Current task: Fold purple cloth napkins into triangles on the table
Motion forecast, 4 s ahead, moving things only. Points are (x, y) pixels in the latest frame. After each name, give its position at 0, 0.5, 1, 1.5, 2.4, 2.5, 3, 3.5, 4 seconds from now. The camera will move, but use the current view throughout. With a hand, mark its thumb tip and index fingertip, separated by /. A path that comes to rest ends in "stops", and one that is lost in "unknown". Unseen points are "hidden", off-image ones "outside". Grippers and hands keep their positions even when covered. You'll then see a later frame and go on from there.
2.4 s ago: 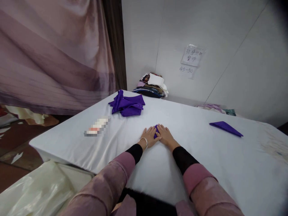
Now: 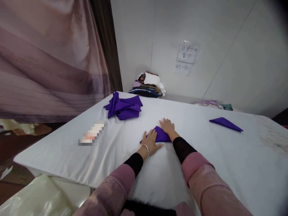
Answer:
right hand: (160, 121)/(163, 118) (161, 131)/(165, 125) (162, 131)/(165, 125) (163, 131)/(165, 125) (164, 131)/(164, 126) (164, 131)/(164, 126) (165, 131)/(165, 127) (174, 135)/(173, 130) (177, 144)/(171, 136)

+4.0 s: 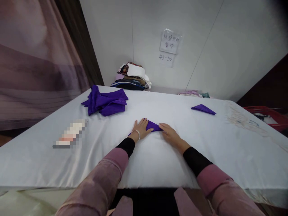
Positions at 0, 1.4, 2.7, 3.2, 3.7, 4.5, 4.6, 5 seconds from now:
purple napkin folded into a triangle: (152, 127) (147, 128) (150, 132) (153, 132) (148, 133) (150, 134) (148, 133) (147, 132)
left hand: (153, 129)/(149, 121) (136, 126)/(141, 124) (154, 135)/(154, 127) (155, 136)/(154, 128) (139, 127)/(138, 122) (148, 131)/(148, 124) (144, 129)/(143, 122) (137, 123)/(138, 119)
right hand: (164, 132)/(158, 126) (164, 131)/(161, 130) (155, 130)/(152, 125) (155, 136)/(155, 126) stops

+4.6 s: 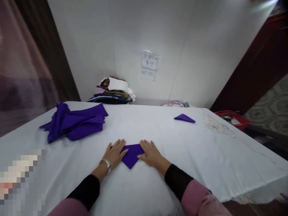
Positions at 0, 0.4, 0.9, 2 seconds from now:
purple napkin folded into a triangle: (131, 154) (130, 153) (133, 157) (146, 158)
left hand: (126, 150)/(126, 142) (118, 144)/(119, 139) (129, 149)/(129, 149) (145, 150)/(139, 148)
right hand: (137, 157)/(139, 143) (138, 157)/(139, 142) (138, 159)/(138, 143) (154, 154)/(147, 151)

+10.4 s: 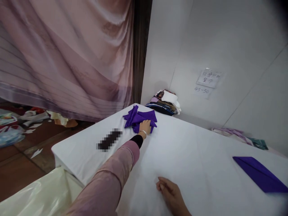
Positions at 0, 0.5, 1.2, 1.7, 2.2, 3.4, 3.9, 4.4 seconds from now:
purple patterned napkin: (145, 123) (146, 123) (162, 162) (186, 165) (180, 162) (173, 164) (173, 158) (174, 159)
loosely folded purple napkin: (137, 130) (137, 130) (137, 130) (153, 145) (145, 124) (142, 131) stops
left hand: (150, 126)/(151, 121) (151, 118)/(153, 118) (182, 197)/(182, 189) (152, 152)/(154, 145) (146, 123)/(145, 119) (167, 157)/(165, 160) (169, 148)/(171, 145) (172, 184)/(174, 175)
right hand: (162, 185)/(157, 181) (162, 184)/(157, 181) (180, 171)/(174, 163) (195, 167)/(194, 161) (190, 166)/(193, 156) (191, 169)/(188, 161) (188, 169)/(187, 161) (189, 171)/(194, 159)

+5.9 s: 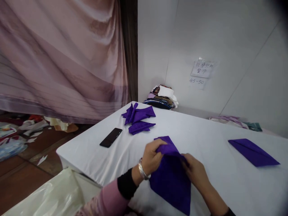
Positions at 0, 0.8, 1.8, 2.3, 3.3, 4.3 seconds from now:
purple patterned napkin: (171, 174) (181, 127) (197, 118) (176, 159) (176, 160) (177, 149)
left hand: (164, 147)/(169, 148) (139, 100)/(139, 100) (147, 79)/(144, 81) (157, 109)/(156, 110) (137, 174)/(141, 173) (147, 151)/(146, 155)
right hand: (182, 161)/(178, 157) outside/(287, 114) outside (218, 119)/(218, 118) (236, 215)/(221, 199) (231, 209)/(218, 195)

